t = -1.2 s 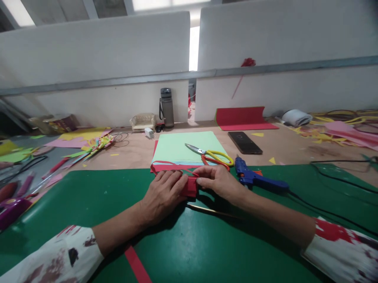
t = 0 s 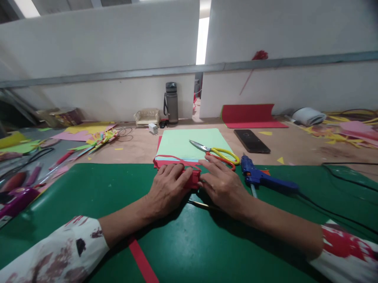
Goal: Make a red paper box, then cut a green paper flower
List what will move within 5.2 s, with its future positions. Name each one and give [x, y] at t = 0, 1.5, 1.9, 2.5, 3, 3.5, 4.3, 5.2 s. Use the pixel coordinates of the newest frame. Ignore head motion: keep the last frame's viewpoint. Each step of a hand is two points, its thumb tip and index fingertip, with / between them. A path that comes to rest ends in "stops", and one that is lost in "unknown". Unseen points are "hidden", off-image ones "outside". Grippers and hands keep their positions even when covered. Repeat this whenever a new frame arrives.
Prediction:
left hand: [194, 186]/[192, 171] [189, 183]/[193, 170] [184, 183]/[190, 170] [170, 171]/[175, 157] [166, 174]/[173, 164] [172, 181]/[175, 163] [173, 175]/[174, 166] [173, 173]/[173, 164]
right hand: [201, 179]/[201, 182] [198, 178]/[196, 168] [196, 170]/[199, 170] [198, 171]/[199, 171] [198, 174]/[197, 173] [198, 173]/[197, 171] [199, 172]/[197, 169] [202, 167]/[198, 164]

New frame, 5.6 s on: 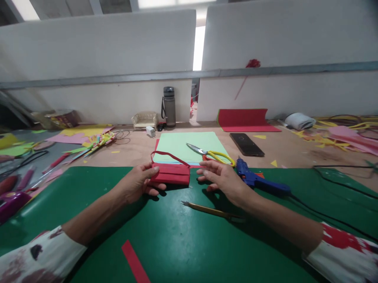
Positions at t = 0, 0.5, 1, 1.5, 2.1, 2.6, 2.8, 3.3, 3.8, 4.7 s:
left hand: [163, 169]/[164, 168] [160, 168]/[154, 170] [168, 181]/[161, 160] [168, 181]/[164, 166] [168, 180]/[163, 168] [168, 180]/[163, 169] [167, 180]/[163, 170] [167, 180]/[163, 167] [160, 176]/[161, 165] [130, 273]/[143, 251]
right hand: [201, 172]/[199, 165] [203, 197]/[196, 195] [184, 173]/[183, 172] [161, 161]/[156, 158] [167, 159]/[160, 164] [167, 158]/[160, 166] [167, 159]/[160, 166] [168, 158]/[160, 162] [189, 158]/[178, 163] [212, 219]/[214, 216]

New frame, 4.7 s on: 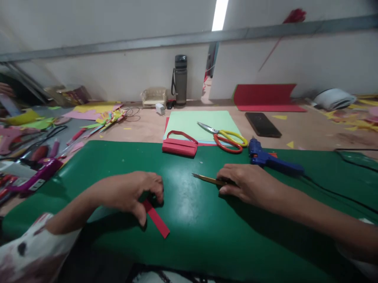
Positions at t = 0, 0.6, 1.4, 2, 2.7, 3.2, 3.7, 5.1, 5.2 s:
red paper strip: [156, 219] [185, 173] [203, 156] [214, 158] [205, 160] stops
yellow pencil: [215, 182] [211, 171] [210, 159] [226, 153] [245, 151] stops
lime green paper sheet: hidden hidden hidden hidden hidden [243, 107] [257, 107] [245, 115] [245, 115]
large red paper sheet: [266, 98] [266, 98] [266, 98] [266, 98] [266, 98] [275, 98] [276, 100] [269, 103] [272, 104]
left hand: [153, 221]/[161, 208] [183, 172]/[180, 173] [197, 157]/[204, 158] [208, 161]/[209, 162] [243, 119]/[242, 115] unknown
right hand: [221, 190]/[222, 189] [223, 172]/[220, 172] [224, 156]/[218, 156] [236, 152]/[240, 153] unknown

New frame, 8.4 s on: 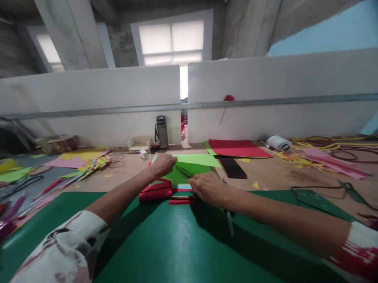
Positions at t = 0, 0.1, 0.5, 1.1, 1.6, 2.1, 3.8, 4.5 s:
red paper box with handle: [155, 191] [155, 191] [145, 195] [152, 178] [157, 176] stops
red paper strip: [180, 202] [180, 202] [180, 202] [180, 202] [176, 204] hidden [178, 179] [178, 179]
lime green paper sheet: [193, 163] [190, 167] [181, 173] [171, 165] [174, 174] [170, 169] [163, 225] [161, 232]
left hand: [173, 168]/[173, 162] [170, 174]/[170, 167] [157, 175]/[156, 168] [146, 161]/[150, 160] [154, 167]/[158, 167] [150, 162]/[156, 160] [112, 239]/[119, 219] [117, 221]/[121, 222]
right hand: [193, 189]/[193, 188] [183, 200]/[179, 198] [157, 201]/[156, 193] [156, 182]/[157, 173] [182, 204]/[174, 203] [171, 182]/[171, 177] [205, 240]/[211, 259] [203, 237]/[202, 239]

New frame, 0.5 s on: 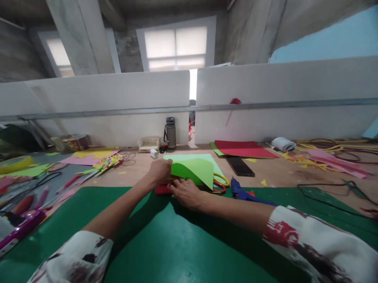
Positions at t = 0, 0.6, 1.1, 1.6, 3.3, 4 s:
red paper box with handle: [163, 189] [168, 174] [173, 172] stops
red paper strip: [195, 200] [195, 200] [189, 199] hidden [190, 176] [190, 176]
lime green paper sheet: [194, 171] [185, 162] [189, 170] [186, 166] [185, 214] [183, 220]
left hand: [171, 171]/[170, 166] [162, 159]/[165, 158] [170, 164]/[173, 164] [167, 159]/[171, 158] [143, 224]/[145, 208] [143, 210]/[144, 213]
right hand: [173, 196]/[171, 189] [171, 178]/[170, 170] [197, 198]/[190, 197] [185, 179]/[184, 174] [224, 227]/[230, 243] [222, 224]/[220, 227]

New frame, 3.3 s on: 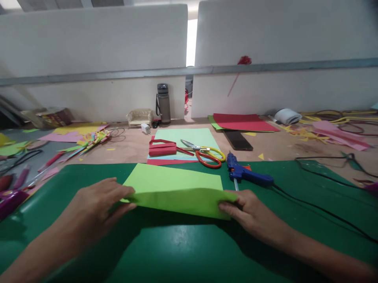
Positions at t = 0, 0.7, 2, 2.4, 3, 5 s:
lime green paper sheet: [177, 191] [175, 196] [171, 198] [158, 200] [155, 199] [164, 195]
left hand: [130, 203]/[133, 187] [131, 188]/[134, 189] unknown
right hand: [218, 202]/[224, 216] [216, 200]/[214, 201] [214, 198]/[214, 207] [215, 202]/[215, 211] [222, 212]/[212, 210] [224, 230]/[215, 233]

